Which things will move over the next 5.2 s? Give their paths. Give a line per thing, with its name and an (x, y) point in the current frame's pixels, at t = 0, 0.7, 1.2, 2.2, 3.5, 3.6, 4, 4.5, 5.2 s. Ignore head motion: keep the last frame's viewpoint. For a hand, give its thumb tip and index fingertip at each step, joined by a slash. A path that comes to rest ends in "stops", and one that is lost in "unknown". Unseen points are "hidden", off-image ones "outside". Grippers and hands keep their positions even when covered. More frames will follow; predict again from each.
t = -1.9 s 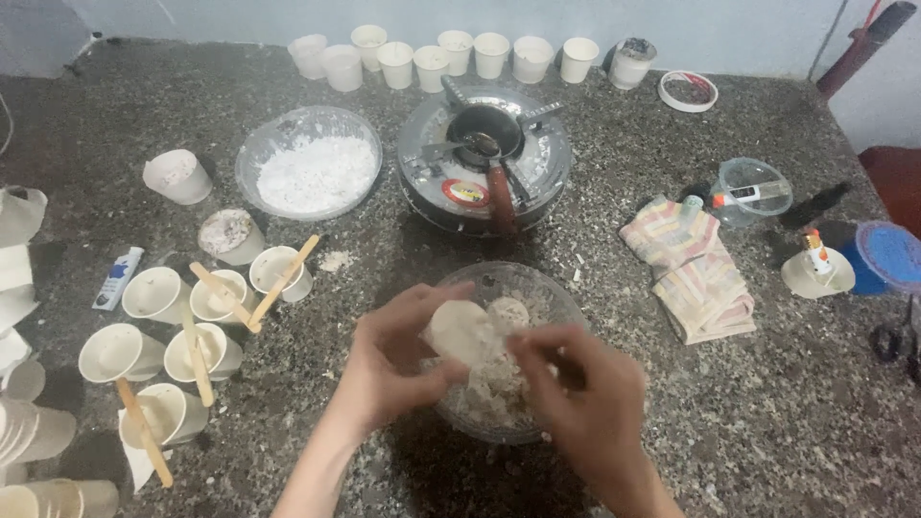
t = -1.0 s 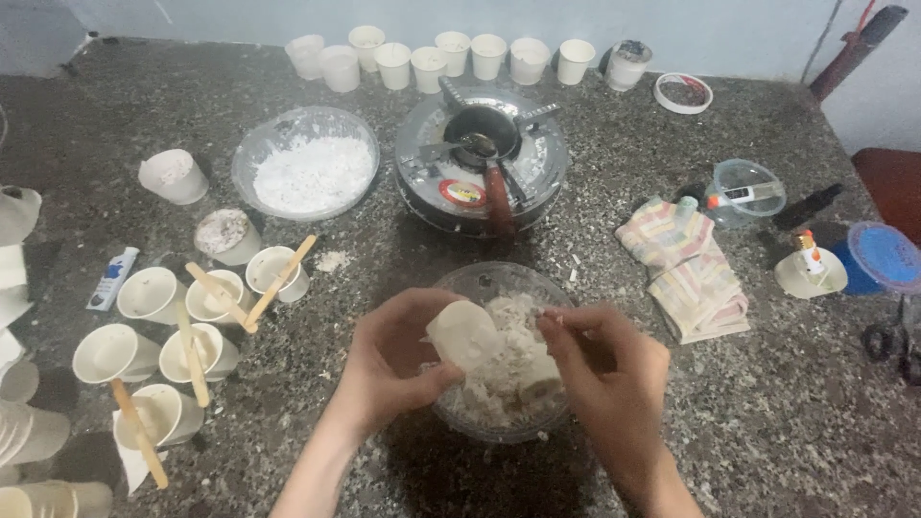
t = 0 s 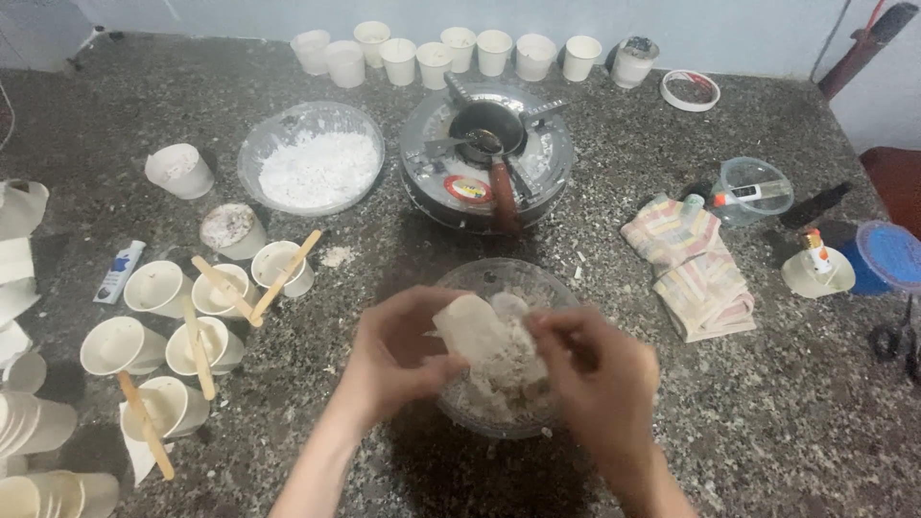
white wax block: (469, 328) (467, 321) (462, 310) (465, 306) (527, 393) (520, 378) (473, 326) stops
small metal blade: (521, 319) (500, 335) (495, 346) (522, 318) hidden hidden (526, 331) (532, 327) (515, 339)
left hand: (466, 365)/(472, 309) (470, 355)/(468, 300) (467, 347)/(466, 286) (465, 336)/(470, 298) (542, 433)/(524, 363) (535, 418)/(517, 351) (488, 361)/(469, 291) stops
right hand: (529, 327)/(534, 331) (509, 345)/(517, 353) (506, 363)/(504, 365) (526, 329)/(535, 333) (526, 360)/(541, 321) (528, 353)/(546, 316) (537, 353)/(517, 329) (548, 350)/(533, 331) (534, 359)/(527, 343)

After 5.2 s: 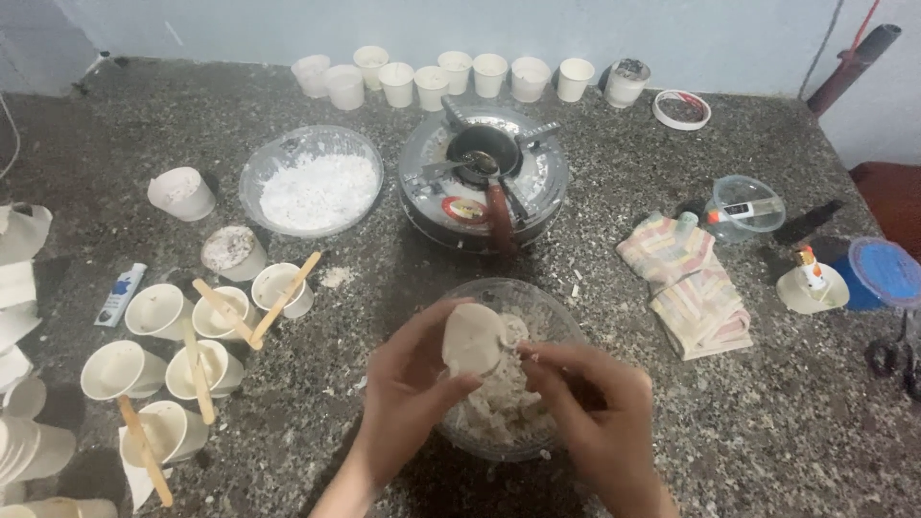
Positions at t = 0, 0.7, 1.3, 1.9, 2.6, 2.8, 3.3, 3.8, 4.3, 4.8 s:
small metal blade: (511, 350) (497, 356) (525, 339) (486, 368) (518, 341) (514, 340) (508, 339) (491, 356) (518, 348) (505, 356)
left hand: (483, 377)/(466, 304) (477, 372)/(465, 304) (474, 379)/(472, 311) (465, 370)/(453, 298) (479, 381)/(472, 308) (474, 367)/(460, 302) (479, 372)/(465, 305) (473, 365)/(456, 295) (480, 373)/(474, 307) (472, 380)/(468, 309)
right hand: (529, 369)/(522, 353) (519, 373)/(512, 360) (535, 355)/(524, 340) (510, 382)/(495, 370) (535, 357)/(522, 344) (525, 363)/(511, 345) (524, 363)/(514, 344) (519, 374)/(507, 358) (539, 368)/(523, 355) (520, 371)/(515, 358)

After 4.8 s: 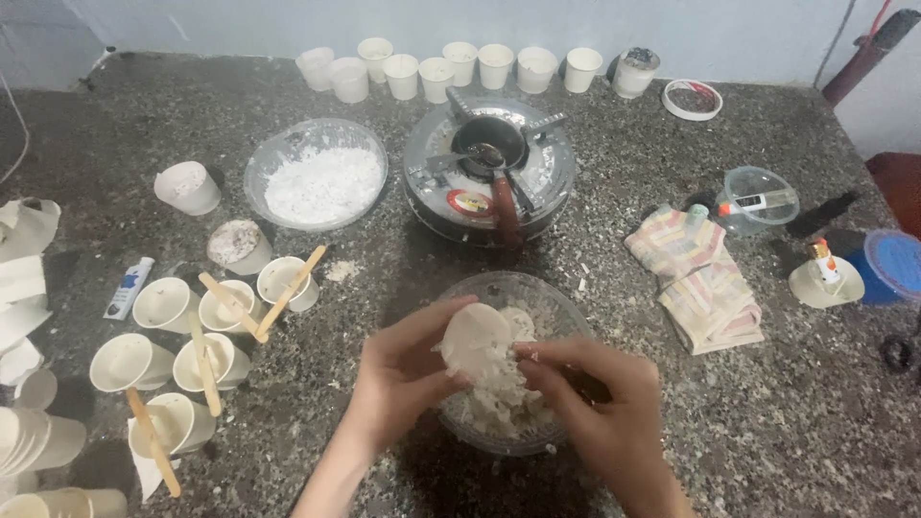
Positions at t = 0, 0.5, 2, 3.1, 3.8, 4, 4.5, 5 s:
small metal blade: (508, 353) (515, 337) (507, 348) (535, 332) (532, 330) (497, 355) (493, 363) (539, 325)
left hand: (474, 376)/(471, 305) (480, 369)/(468, 304) (472, 369)/(468, 309) (459, 348)/(474, 290) (468, 370)/(485, 318) (468, 362)/(475, 308) (467, 359)/(474, 307) (480, 378)/(481, 330)
right hand: (523, 368)/(518, 354) (528, 359)/(522, 337) (527, 367)/(515, 349) (544, 348)/(533, 340) (542, 345)/(539, 334) (515, 370)/(509, 355) (513, 376)/(510, 367) (557, 334)/(549, 330)

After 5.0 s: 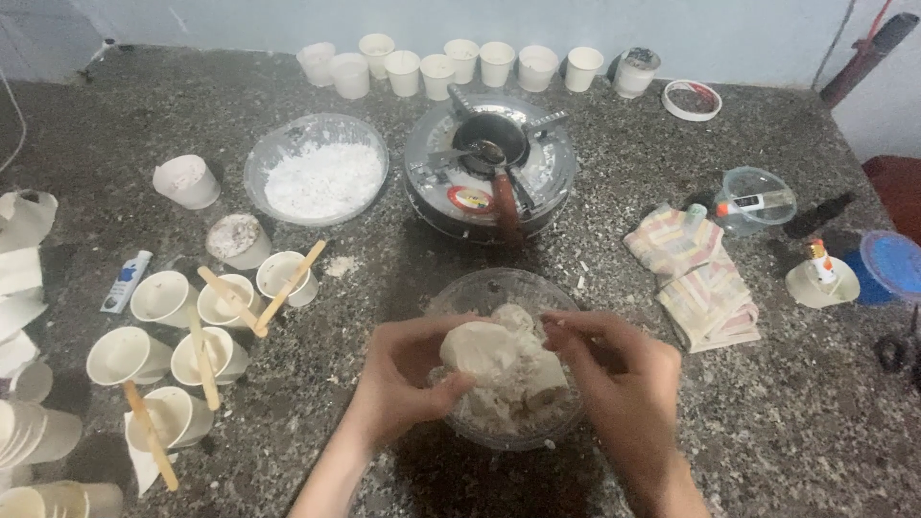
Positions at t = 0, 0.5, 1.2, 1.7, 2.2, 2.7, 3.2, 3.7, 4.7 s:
white wax block: (479, 351) (467, 332) (465, 323) (461, 323) (466, 330) (468, 333) (474, 335) (459, 311) (471, 333)
small metal blade: (540, 324) (491, 351) (495, 350) (495, 362) (486, 355) (499, 345) (534, 321) (513, 336) (498, 338)
left hand: (481, 376)/(481, 328) (475, 362)/(476, 305) (470, 357)/(467, 299) (468, 356)/(464, 296) (475, 363)/(470, 307) (481, 365)/(476, 310) (481, 366)/(482, 303) (467, 348)/(451, 289) (478, 365)/(476, 304)
right hand: (557, 333)/(549, 329) (511, 365)/(504, 355) (516, 368)/(512, 358) (513, 374)/(510, 368) (507, 366)/(505, 356) (513, 358)/(515, 352) (540, 337)/(541, 332) (521, 355)/(521, 338) (521, 351)/(516, 341)

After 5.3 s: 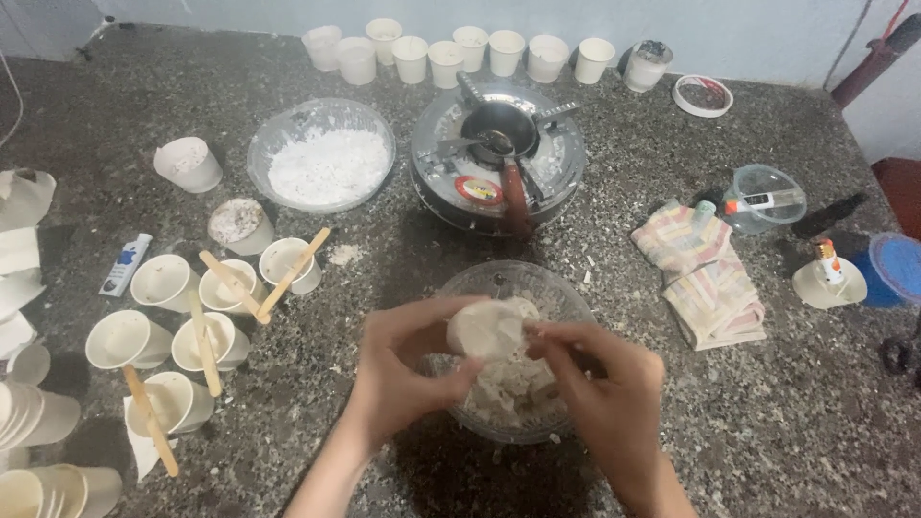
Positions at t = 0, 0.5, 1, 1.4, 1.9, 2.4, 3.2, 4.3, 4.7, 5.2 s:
small metal blade: (520, 331) (564, 332) (530, 340) (504, 347) (507, 334) (541, 313) (506, 352) (510, 335) (508, 330) (498, 349)
left hand: (486, 364)/(489, 302) (500, 366)/(495, 303) (507, 374)/(500, 309) (492, 353)/(481, 288) (492, 356)/(491, 302) (493, 382)/(494, 313) (494, 365)/(486, 300) stops
right hand: (536, 343)/(534, 333) (535, 349)/(560, 313) (551, 330)/(570, 312) (523, 363)/(520, 358) (528, 348)/(535, 360) (553, 333)/(553, 340) (524, 365)/(531, 368) (530, 350)/(536, 360) (530, 343)/(536, 345) (522, 360)/(525, 362)

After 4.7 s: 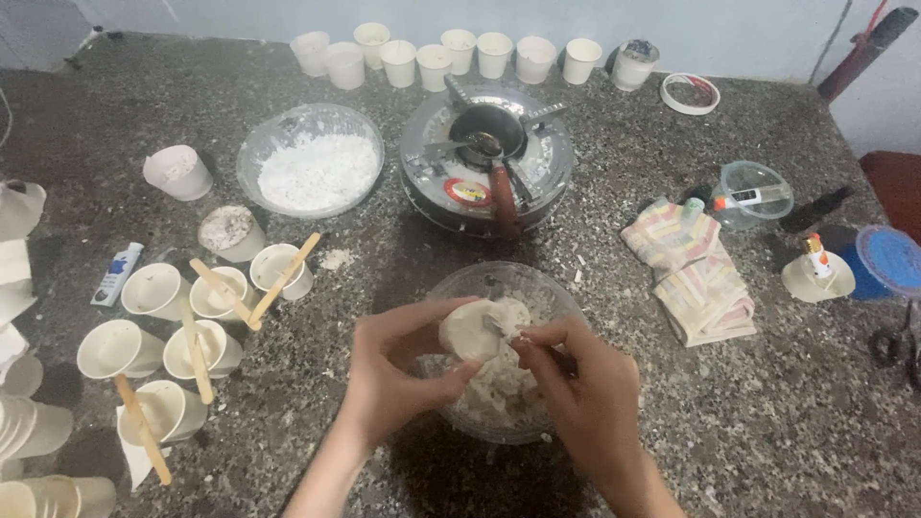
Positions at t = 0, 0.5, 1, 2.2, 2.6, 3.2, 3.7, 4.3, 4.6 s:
white wax block: (473, 331) (470, 322) (472, 329) (474, 325) (467, 321) (459, 315) (468, 327) stops
small metal blade: (499, 329) (490, 349) (498, 325) (507, 319) (541, 306) (513, 343) (511, 325) (518, 342) (527, 332)
left hand: (481, 362)/(479, 303) (479, 361)/(468, 295) (482, 364)/(473, 302) (487, 361)/(476, 296) (472, 359)/(460, 294) (470, 359)/(443, 290) (477, 356)/(470, 300) (465, 351)/(470, 301) (463, 354)/(473, 305)
right hand: (521, 342)/(528, 344) (514, 360)/(517, 361) (518, 343)/(521, 346) (523, 333)/(524, 338) (550, 319)/(549, 321) (526, 351)/(528, 346) (529, 336)/(529, 342) (527, 351)/(530, 348) (535, 347)/(539, 346)

